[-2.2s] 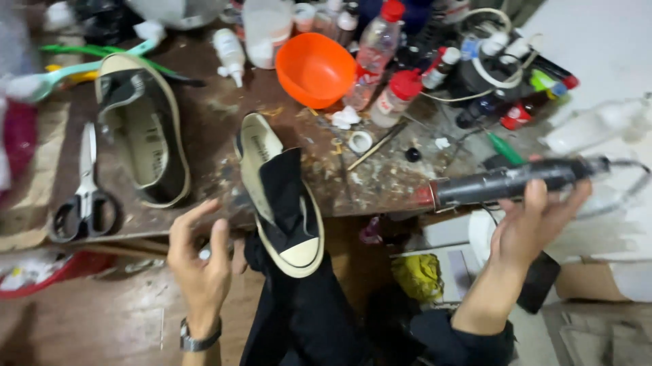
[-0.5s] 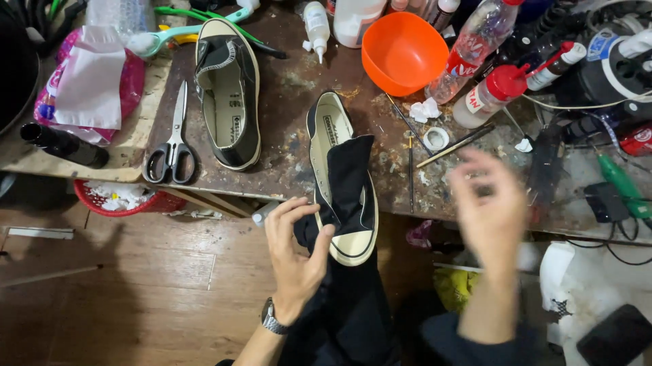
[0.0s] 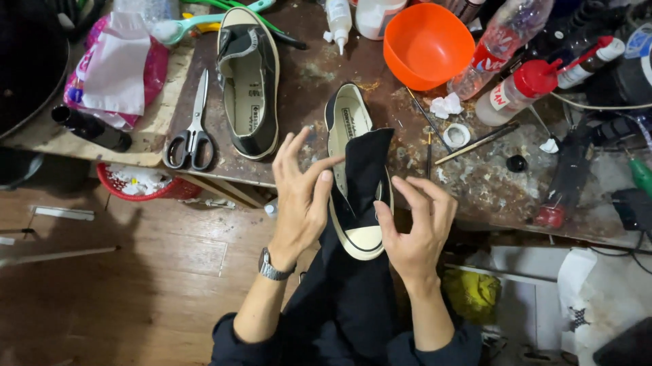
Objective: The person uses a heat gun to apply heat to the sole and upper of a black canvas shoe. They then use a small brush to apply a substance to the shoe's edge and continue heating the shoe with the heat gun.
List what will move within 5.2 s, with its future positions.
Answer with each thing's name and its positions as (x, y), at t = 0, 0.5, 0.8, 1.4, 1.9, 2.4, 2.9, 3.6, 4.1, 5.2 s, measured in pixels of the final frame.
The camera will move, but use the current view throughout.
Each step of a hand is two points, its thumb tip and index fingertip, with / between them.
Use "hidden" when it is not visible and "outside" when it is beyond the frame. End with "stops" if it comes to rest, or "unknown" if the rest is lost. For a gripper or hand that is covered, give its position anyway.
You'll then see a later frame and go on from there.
left hand: (326, 172)/(343, 159) (299, 183)/(344, 180) (293, 187)/(343, 181) (317, 193)/(345, 182) (340, 138)/(369, 141) (383, 120)/(377, 149) (383, 127)/(378, 139) (371, 200)/(350, 194) (361, 199)/(351, 192) (354, 192)/(359, 183)
right hand: (376, 199)/(396, 175) (343, 181)/(404, 140) (400, 226)/(447, 159) (468, 240)/(444, 195) (386, 213)/(413, 189) (386, 202)/(418, 174) (390, 203)/(420, 175) (395, 205)/(429, 177) (396, 205)/(428, 178) (413, 190)/(410, 167)

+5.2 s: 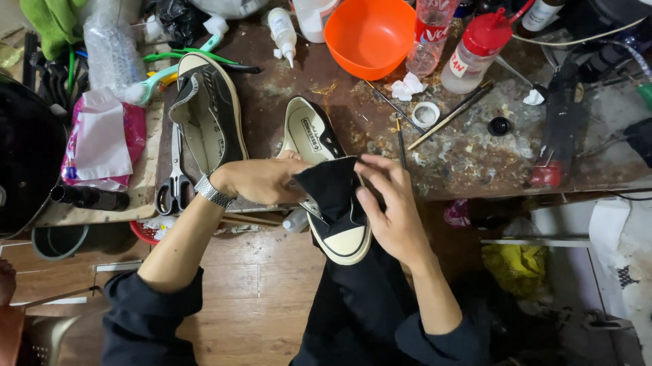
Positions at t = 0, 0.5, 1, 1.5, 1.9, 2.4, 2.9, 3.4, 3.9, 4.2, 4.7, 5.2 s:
black canvas sneaker: (328, 181) (327, 182) (330, 178) (333, 177) (332, 188) (342, 256) (338, 236) (327, 230) (301, 223) (296, 224) (286, 225) (292, 228)
left hand: (310, 204)/(318, 192) (313, 203)/(319, 195) (317, 200)/(307, 208) (311, 202)/(317, 207) (308, 226)/(332, 219) (320, 290)/(341, 289) (309, 276)/(327, 258) (314, 294)/(327, 257) (312, 288)/(321, 247) (305, 283)/(314, 251) (292, 291)/(284, 250) (306, 290)/(305, 291)
right hand: (362, 189)/(355, 166) (345, 200)/(352, 197) (354, 190)/(359, 176) (365, 250)/(384, 217) (363, 263)/(381, 227) (393, 318)/(402, 268) (385, 280)/(393, 233) (375, 271)/(404, 211) (327, 360)/outside (319, 365)/outside (440, 360)/(376, 307) (470, 323)/(414, 293)

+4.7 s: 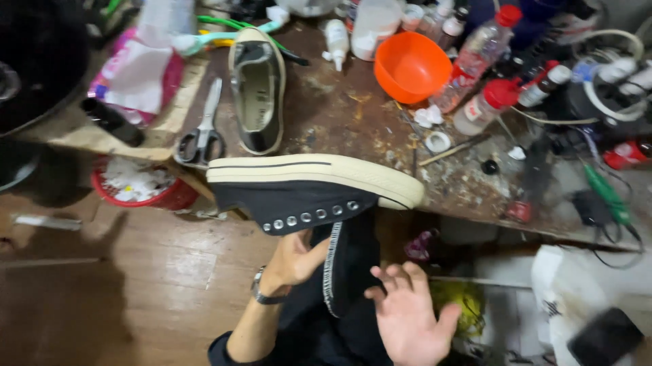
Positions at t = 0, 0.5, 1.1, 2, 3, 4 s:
black canvas sneaker: (314, 194) (310, 202) (319, 204) (316, 211) (329, 215) (318, 212)
left hand: (336, 238)/(335, 203) (334, 247)/(329, 250) (308, 247)/(317, 220) (326, 258)/(334, 229) (332, 266)/(342, 242) (338, 259)/(340, 225)
right hand: (458, 307)/(406, 263) (476, 289)/(434, 261) (514, 276)/(491, 250) (434, 248)/(419, 250) (367, 240)/(394, 242) (410, 245)/(425, 239)

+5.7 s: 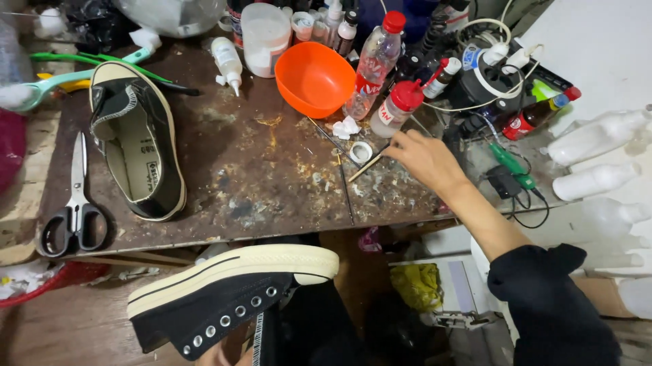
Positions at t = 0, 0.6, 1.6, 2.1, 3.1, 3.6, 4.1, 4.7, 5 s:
black canvas sneaker: (230, 297) (248, 290) (246, 292) (250, 294) (261, 288) (265, 294) stops
wooden-handled paintbrush: (375, 159) (365, 171) (461, 147) (463, 149) outside outside outside outside outside
left hand: (260, 354)/(253, 326) (274, 337)/(273, 298) (278, 340)/(256, 318) (282, 339)/(261, 317) (289, 338)/(291, 302) (292, 353)/(297, 320) stops
right hand: (398, 153)/(396, 157) (392, 158)/(387, 156) (443, 155)/(445, 152) (444, 154)/(447, 150) (389, 359)/(402, 345) outside/(372, 362) outside outside outside

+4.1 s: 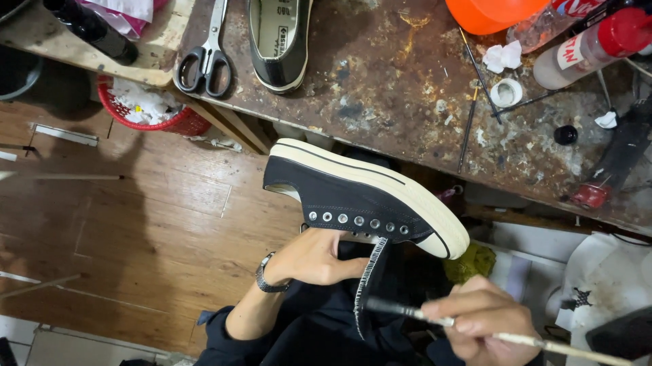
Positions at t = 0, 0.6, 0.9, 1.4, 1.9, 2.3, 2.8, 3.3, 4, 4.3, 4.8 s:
wooden-handled paintbrush: (499, 336) (502, 318) (501, 314) (489, 306) (486, 300) (491, 310) (475, 265) (473, 274) (481, 273) (492, 316) (493, 321)
left hand: (372, 263)/(383, 240) (371, 264)/(384, 237) (373, 265)/(386, 237) (367, 265)/(383, 244) (367, 268)/(384, 237) (371, 268)/(380, 243) (371, 269)/(385, 238) (371, 269)/(374, 253) (371, 270)/(384, 237) stops
right hand: (450, 328)/(461, 322) (444, 319)/(459, 313) (444, 324)/(451, 312) (438, 321)/(440, 317) (440, 320)/(443, 313) (440, 319)/(444, 318) (429, 280)/(437, 271) (426, 285)/(441, 279) (426, 284)/(444, 274) (433, 328)/(443, 314) (428, 333)/(440, 316)

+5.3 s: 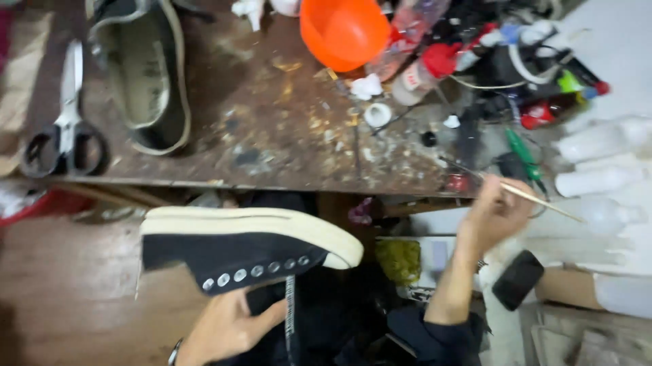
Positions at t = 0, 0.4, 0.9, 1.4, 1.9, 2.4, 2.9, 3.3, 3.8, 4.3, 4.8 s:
black canvas sneaker: (248, 247) (245, 246) (249, 245) (260, 235) (262, 243) stops
wooden-handled paintbrush: (509, 189) (482, 137) (475, 135) (463, 255) (409, 308) (409, 314) (405, 312) (407, 294) (408, 299) (411, 308) (414, 310)
left hand: (287, 303)/(277, 276) (290, 300)/(277, 263) (293, 298)/(280, 266) (296, 292)/(290, 249) (296, 304)/(297, 264) stops
right hand: (496, 178)/(504, 184) (469, 132)/(476, 135) (461, 131)/(470, 131) (467, 236)/(472, 244) (375, 315)/(386, 302) (373, 323)/(382, 310) (368, 320)/(375, 308) (366, 307)/(380, 298) (367, 314)/(377, 301) (367, 319)/(376, 306) (369, 320)/(378, 306)

